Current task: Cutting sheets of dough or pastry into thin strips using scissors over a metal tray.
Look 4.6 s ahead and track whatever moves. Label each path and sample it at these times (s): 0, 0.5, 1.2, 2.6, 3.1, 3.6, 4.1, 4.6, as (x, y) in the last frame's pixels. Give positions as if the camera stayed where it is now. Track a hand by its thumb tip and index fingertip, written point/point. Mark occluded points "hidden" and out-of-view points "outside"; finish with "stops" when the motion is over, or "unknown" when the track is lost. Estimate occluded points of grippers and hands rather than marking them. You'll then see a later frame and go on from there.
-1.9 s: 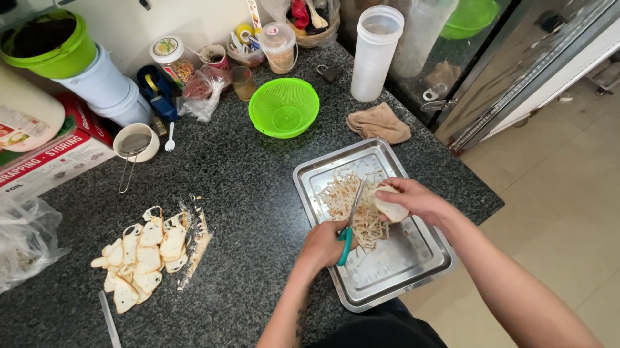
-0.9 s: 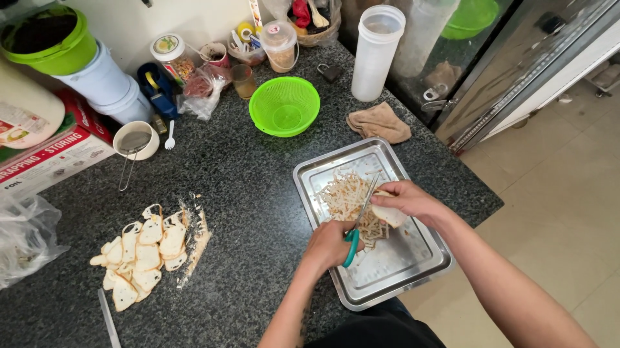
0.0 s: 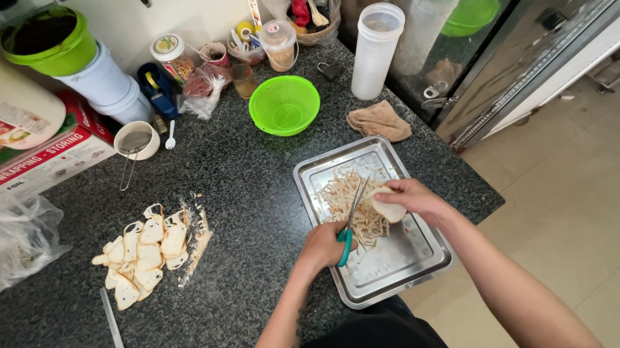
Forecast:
small stack of pale pastry slices: (388, 205) (387, 208) (386, 214) (383, 213) (383, 211) (386, 208) (384, 214) (384, 218)
left hand: (356, 245)/(350, 241) (362, 247)/(355, 244) (363, 246)/(354, 247) (363, 244)/(359, 239) (363, 244)/(360, 239) (368, 247)/(362, 237) (366, 245)/(359, 244) (365, 249)/(361, 247)
right hand: (376, 196)/(378, 194) (372, 199)/(374, 198) (370, 204)/(373, 203) (371, 202)/(372, 202) (371, 200)/(373, 201) (375, 198)/(376, 197) (374, 204)/(375, 204) (374, 207)/(374, 207)

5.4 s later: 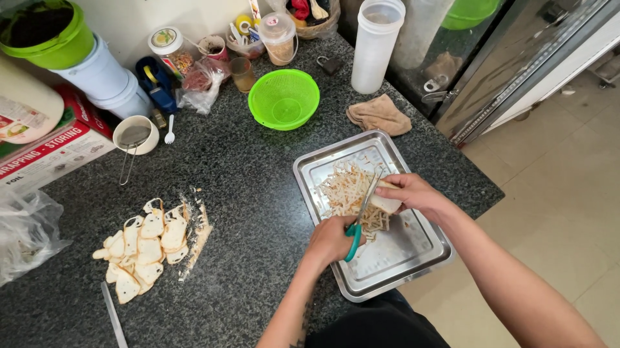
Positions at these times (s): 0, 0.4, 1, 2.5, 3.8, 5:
teal-handled scissors: (358, 219) (360, 218) (359, 216) (361, 216) (361, 219) (281, 223)
small stack of pale pastry slices: (386, 199) (385, 204) (381, 205) (385, 200) (388, 193) (402, 191)
left hand: (364, 240)/(360, 233) (365, 238)/(361, 236) (367, 234)/(359, 237) (370, 234)/(365, 233) (369, 237)/(364, 236) (287, 238)/(263, 218)
right hand: (375, 192)/(377, 189) (374, 197)/(374, 195) (372, 199)/(373, 199) (373, 197)/(375, 196) (377, 189)/(378, 188) (396, 182)/(398, 183)

